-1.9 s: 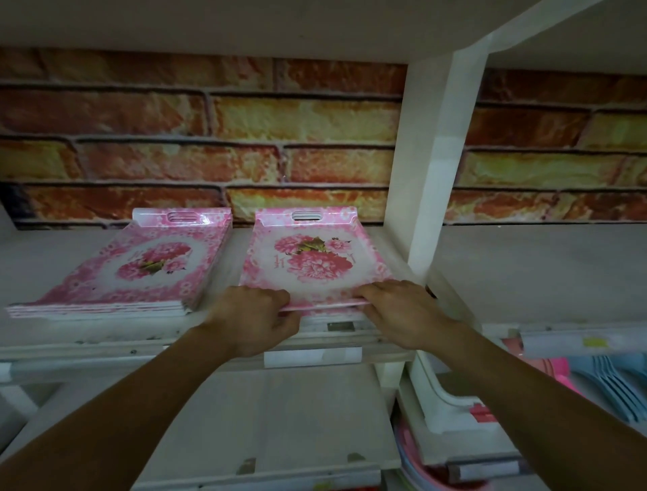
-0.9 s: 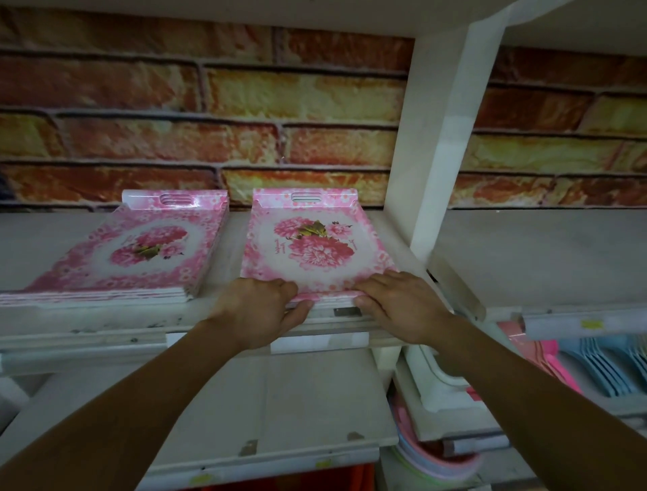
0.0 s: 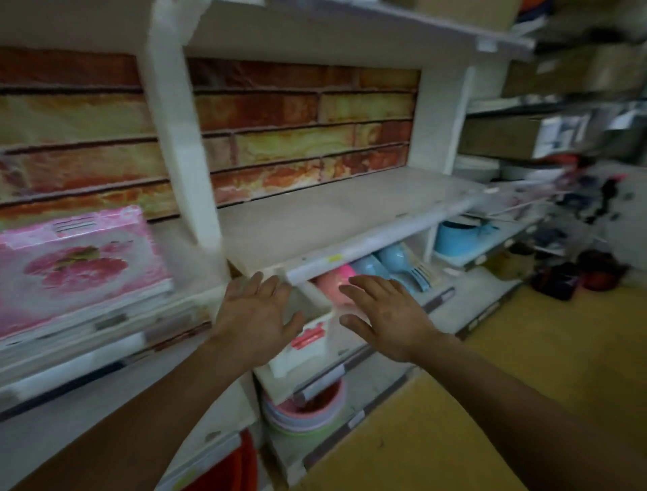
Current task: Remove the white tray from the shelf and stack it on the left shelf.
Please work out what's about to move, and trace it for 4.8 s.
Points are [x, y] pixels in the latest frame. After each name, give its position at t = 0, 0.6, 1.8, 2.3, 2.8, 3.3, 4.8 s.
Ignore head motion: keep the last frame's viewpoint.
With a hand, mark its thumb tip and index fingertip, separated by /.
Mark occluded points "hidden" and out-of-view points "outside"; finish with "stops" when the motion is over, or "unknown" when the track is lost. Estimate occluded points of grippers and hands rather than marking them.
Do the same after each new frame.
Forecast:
left hand: [298, 315]/[278, 298] [556, 325]/[521, 307] outside/[641, 221] [646, 221]/[625, 215] [617, 199]/[599, 197] [613, 185]/[590, 186] [545, 185]/[534, 188]
right hand: [341, 315]/[346, 296] [609, 343]/[597, 323] outside outside [641, 208]/[640, 199] [636, 188]/[620, 186] [532, 184]/[520, 178]

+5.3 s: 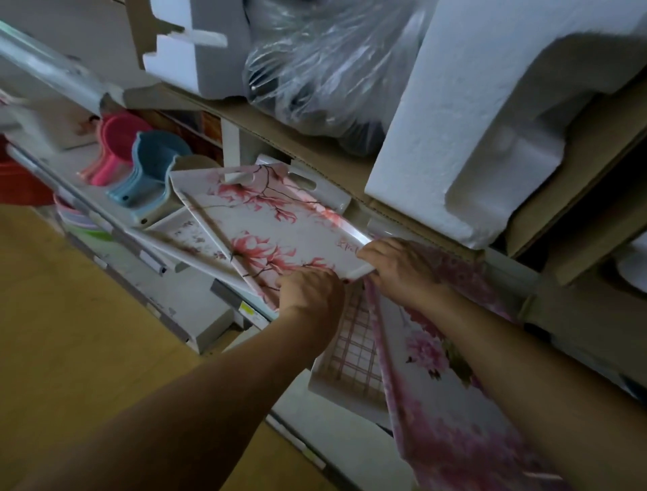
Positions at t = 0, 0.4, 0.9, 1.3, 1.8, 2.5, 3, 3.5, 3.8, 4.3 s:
white tray with magnolia branches: [275, 231] [274, 228] [276, 223] [258, 219] [168, 241] outside outside outside outside outside
left hand: [317, 293]/[311, 280] [318, 283]/[318, 278] [313, 282]/[311, 272] [280, 304]/[279, 284] [86, 395]/[117, 358] unknown
right hand: [370, 272]/[359, 253] [367, 265]/[361, 263] [373, 264]/[365, 260] [359, 280]/[355, 270] [269, 338]/[266, 337] outside outside outside outside outside

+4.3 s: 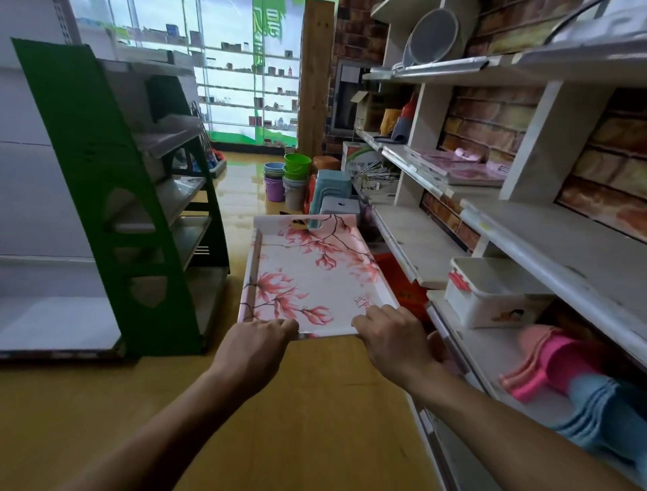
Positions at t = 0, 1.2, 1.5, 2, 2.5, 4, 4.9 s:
white tray with magnolia branches: [312, 274] [317, 186] [320, 173] [343, 169] [374, 158] [477, 177] [478, 182]
left hand: [290, 328]/[299, 321] [300, 199]/[303, 198] [300, 177]/[304, 178] [321, 172]/[325, 172] [346, 165]/[352, 161] [423, 161]/[430, 159] [432, 157]/[439, 159]
right hand: [371, 333]/[367, 332] [340, 196]/[340, 203] [339, 191]/[336, 188] [353, 181]/[351, 178] [380, 163]/[377, 164] [444, 172]/[441, 168] [439, 164]/[442, 168]

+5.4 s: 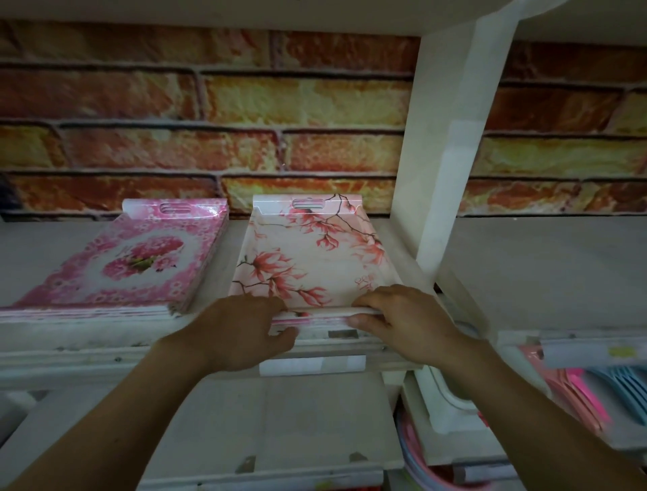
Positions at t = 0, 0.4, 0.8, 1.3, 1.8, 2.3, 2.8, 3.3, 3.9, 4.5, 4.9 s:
white tray with magnolia branches: [313, 255] [312, 257] [310, 256] [319, 268] stops
left hand: [301, 322]/[296, 305] [295, 321]/[281, 319] [294, 319]/[278, 322] [341, 349]/[328, 308] [599, 464]/[554, 394] outside unknown
right hand: [348, 316]/[352, 311] [344, 318]/[349, 313] [346, 312]/[355, 311] [401, 358]/[417, 318] outside unknown

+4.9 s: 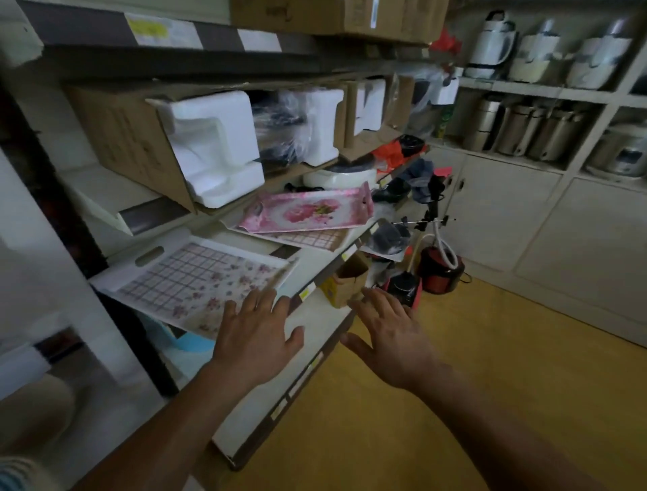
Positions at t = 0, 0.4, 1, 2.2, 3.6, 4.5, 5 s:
white plaid and floral tray: [197, 283] [197, 283] [197, 283] [233, 276] outside hidden hidden
left hand: [302, 326]/[286, 299] [293, 289]/[266, 287] [273, 311]/[246, 302] [271, 331]/[269, 314] outside unknown
right hand: [344, 331]/[348, 297] [314, 286]/[309, 267] [285, 292]/[270, 275] [305, 278]/[297, 281] [398, 478]/[411, 485] outside unknown

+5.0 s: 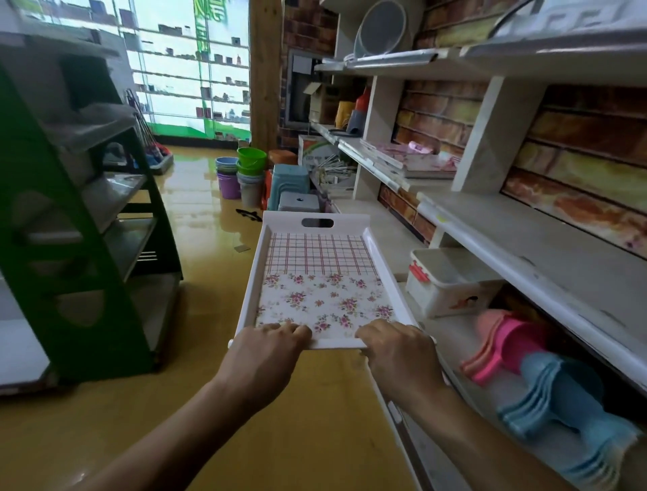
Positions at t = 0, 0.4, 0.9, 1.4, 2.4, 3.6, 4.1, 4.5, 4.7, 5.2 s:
white plaid and floral tray: [320, 278] [291, 239] [288, 194] [280, 177] [280, 146] [364, 129] [390, 139] [402, 145] stops
left hand: [294, 337]/[308, 334] [274, 278]/[284, 275] [281, 221]/[286, 217] [274, 197]/[277, 197] [269, 158]/[273, 159] [338, 141]/[343, 139] [362, 151]/[366, 147] [375, 156]/[379, 152] [379, 155]/[382, 151] [384, 150]/[385, 152]
right hand: [381, 360]/[369, 353] [333, 296]/[326, 291] [318, 235]/[315, 231] [307, 211]/[303, 207] [294, 170]/[291, 166] [360, 150]/[357, 145] [376, 160]/[375, 152] [389, 164]/[389, 157] [393, 165]/[392, 158] [392, 152]/[397, 157]

